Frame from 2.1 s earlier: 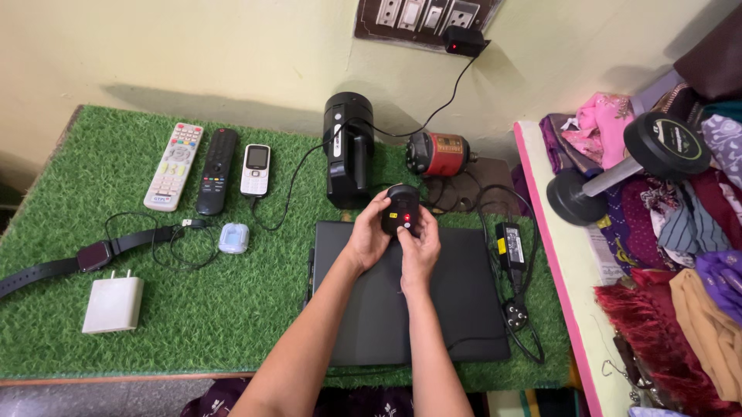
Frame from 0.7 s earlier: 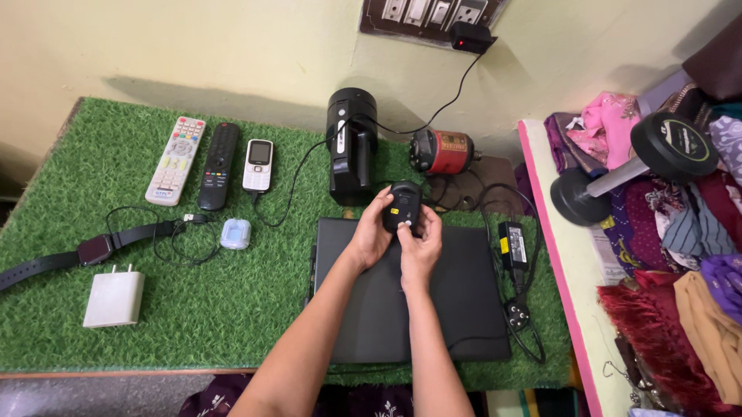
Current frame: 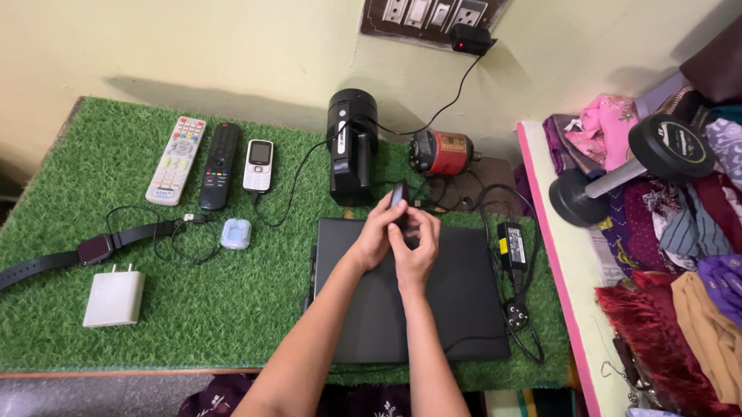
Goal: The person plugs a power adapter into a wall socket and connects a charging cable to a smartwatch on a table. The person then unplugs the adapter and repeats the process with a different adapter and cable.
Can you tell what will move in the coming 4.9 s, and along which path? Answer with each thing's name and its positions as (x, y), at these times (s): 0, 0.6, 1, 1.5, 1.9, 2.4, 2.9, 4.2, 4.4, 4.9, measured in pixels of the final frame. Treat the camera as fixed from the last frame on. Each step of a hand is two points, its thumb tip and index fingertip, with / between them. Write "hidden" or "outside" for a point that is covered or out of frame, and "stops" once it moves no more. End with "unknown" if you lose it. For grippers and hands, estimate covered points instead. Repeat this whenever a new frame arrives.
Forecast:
black wireless mouse: (401, 208) (406, 214) (406, 216) (405, 217) (404, 217) (404, 217) (403, 217) (409, 223) stops
left hand: (401, 204)/(405, 192) (405, 213)/(409, 196) (409, 214)/(409, 198) (409, 209)/(410, 200) (408, 207)/(410, 201) (407, 209)/(409, 201) (405, 211)/(408, 200) (403, 219)/(413, 202) stops
right hand: (393, 225)/(407, 211) (425, 218)/(425, 210) (425, 219)/(425, 213) (422, 219)/(424, 213) (422, 218)/(422, 211) (421, 218)/(422, 211) (421, 217)/(422, 210) stops

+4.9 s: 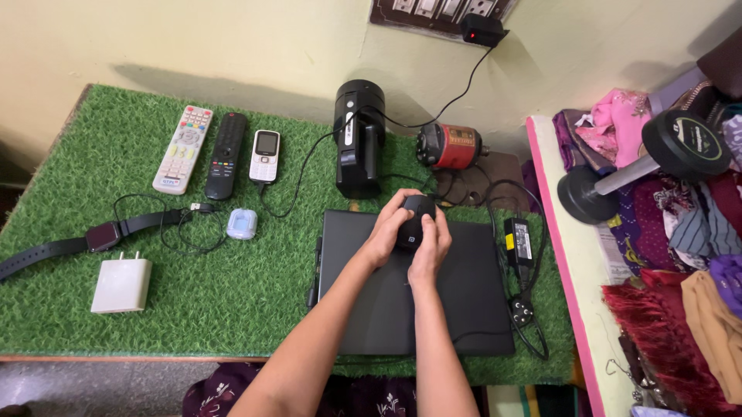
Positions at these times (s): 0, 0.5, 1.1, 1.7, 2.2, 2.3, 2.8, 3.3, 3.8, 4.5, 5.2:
black wireless mouse: (415, 220) (415, 220) (415, 220) (417, 213) (407, 220) (404, 222) (349, 203) (208, 161) (100, 173) (76, 169) (92, 167)
left hand: (408, 215)/(420, 199) (408, 215)/(420, 199) (409, 215)/(419, 200) (416, 215)/(404, 199) (406, 229)/(392, 204) (402, 232)/(389, 205) (343, 210)/(336, 184) (202, 164)/(191, 136) (90, 168)/(77, 151) (102, 188)/(55, 150) (102, 179)/(74, 161)
right hand: (428, 216)/(425, 203) (426, 214)/(424, 204) (430, 217)/(426, 205) (431, 212)/(425, 202) (427, 213)/(417, 207) (423, 213)/(415, 207) (367, 195)/(362, 189) (226, 149)/(230, 131) (105, 217)/(122, 180) (97, 209)/(107, 164) (108, 244)/(100, 220)

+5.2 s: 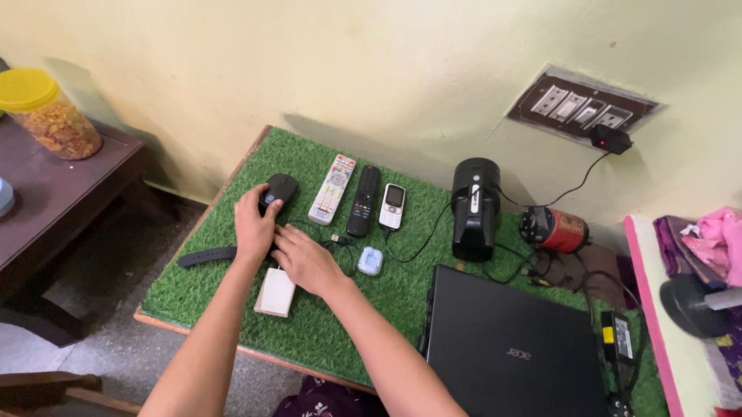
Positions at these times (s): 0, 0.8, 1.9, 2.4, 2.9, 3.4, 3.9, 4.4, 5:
left hand: (279, 203)/(265, 186) (285, 205)/(267, 187) (471, 176)/(453, 150) (537, 176)/(530, 146) (548, 159)/(542, 132) (551, 159)/(546, 132) (553, 159)/(548, 133) (558, 165)/(548, 140) (552, 159)/(538, 141)
right hand: (276, 255)/(273, 235) (289, 258)/(280, 238) (485, 186)/(497, 160) (544, 183)/(570, 153) (551, 161)/(579, 127) (552, 162)/(582, 125) (556, 161)/(584, 120) (593, 155)/(610, 126) (618, 158)/(617, 132)

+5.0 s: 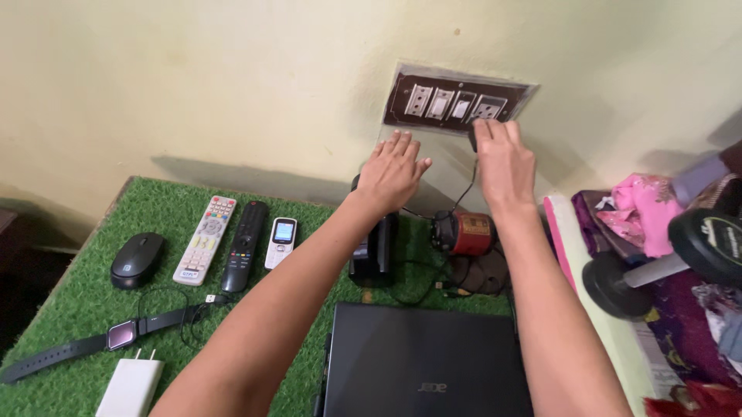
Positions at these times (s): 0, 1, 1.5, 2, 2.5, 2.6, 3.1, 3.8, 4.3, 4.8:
black phone charger with cord: (483, 136) (330, 155) (316, 197) hidden hidden hidden (340, 250) stops
left hand: (427, 160)/(415, 141) (328, 237)/(323, 230) (316, 253)/(286, 230) (353, 293)/(342, 261) (338, 299)/(334, 267) (335, 299)/(332, 264) (319, 291)/(320, 265) (319, 289)/(314, 258) (308, 282)/(309, 267) (309, 285)/(303, 257)
right hand: (487, 148)/(479, 122) (329, 162)/(327, 137) (306, 208)/(326, 188) (317, 254)/(313, 242) (319, 264)/(322, 253) (322, 263)/(325, 250) (332, 277)/(328, 251) (330, 277)/(334, 250) (333, 277)/(333, 256) (321, 284)/(324, 253)

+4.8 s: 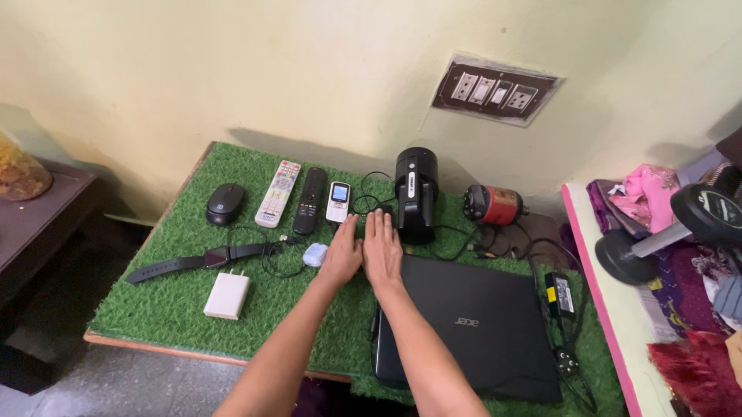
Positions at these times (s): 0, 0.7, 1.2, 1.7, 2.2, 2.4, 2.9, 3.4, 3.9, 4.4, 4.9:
black smartwatch: (216, 257) (216, 257) (216, 257) (220, 261) (235, 260) (248, 259) (309, 263) (382, 285) (415, 293) (423, 286) (408, 285)
white power adapter: (227, 295) (227, 295) (227, 295) (226, 300) (298, 279) (332, 274) (408, 268) (436, 273) (443, 275) (479, 274) (481, 276)
black USB watch charging cable: (277, 254) (277, 254) (277, 254) (277, 254) (281, 252) (293, 259) (353, 250) (411, 280) (440, 276) (451, 269) (454, 281)
left hand: (358, 240)/(354, 215) (273, 231)/(284, 219) (229, 255)/(226, 245) (243, 263)/(231, 248) (257, 262)/(247, 254) (274, 256)/(268, 255) (314, 236)/(323, 256) (389, 259)/(397, 271) (426, 263)/(434, 272) (435, 257)/(439, 252) (421, 271)/(430, 257)
right hand: (369, 239)/(374, 212) (298, 253)/(300, 230) (237, 288)/(245, 258) (226, 332)/(240, 274) (300, 308)/(308, 260) (335, 301)/(345, 255) (405, 291)/(423, 249) (430, 293)/(451, 254) (435, 288)/(462, 259) (460, 279)/(466, 266) (498, 279)/(497, 281)

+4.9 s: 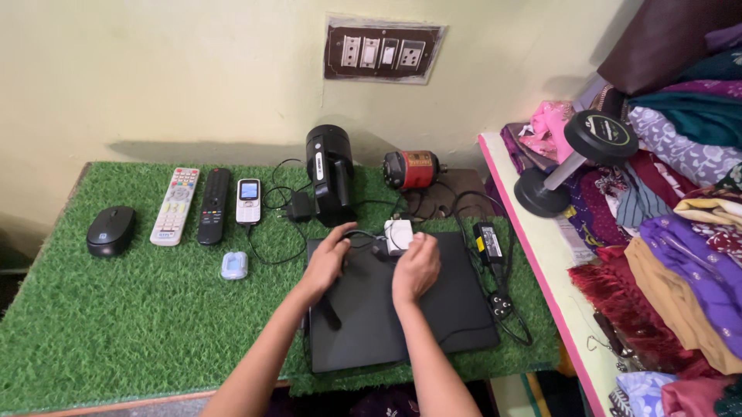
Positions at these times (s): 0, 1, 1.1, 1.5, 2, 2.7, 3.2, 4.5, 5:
black smartwatch: (336, 262) (338, 264) (339, 265) (338, 269) (334, 262) (337, 267) (339, 286) (346, 282) (346, 282)
black USB watch charging cable: (381, 246) (371, 242) (372, 241) (378, 256) (402, 255) (417, 240) (418, 238) (413, 244) (385, 229)
left hand: (345, 244)/(353, 228) (344, 245)/(362, 241) (345, 246)/(364, 243) (351, 256)/(355, 247) (353, 263)/(362, 251) (351, 276)/(355, 268) (359, 278)/(363, 255) (390, 270)/(388, 263) (301, 198)/(308, 202)
right hand: (419, 234)/(421, 236) (354, 254)/(360, 247) (355, 254)/(360, 250) (393, 238)/(396, 237) (429, 236)/(428, 236) (450, 240)/(444, 243) (449, 239)/(440, 242) (454, 240)/(439, 243) (462, 247)/(445, 247)

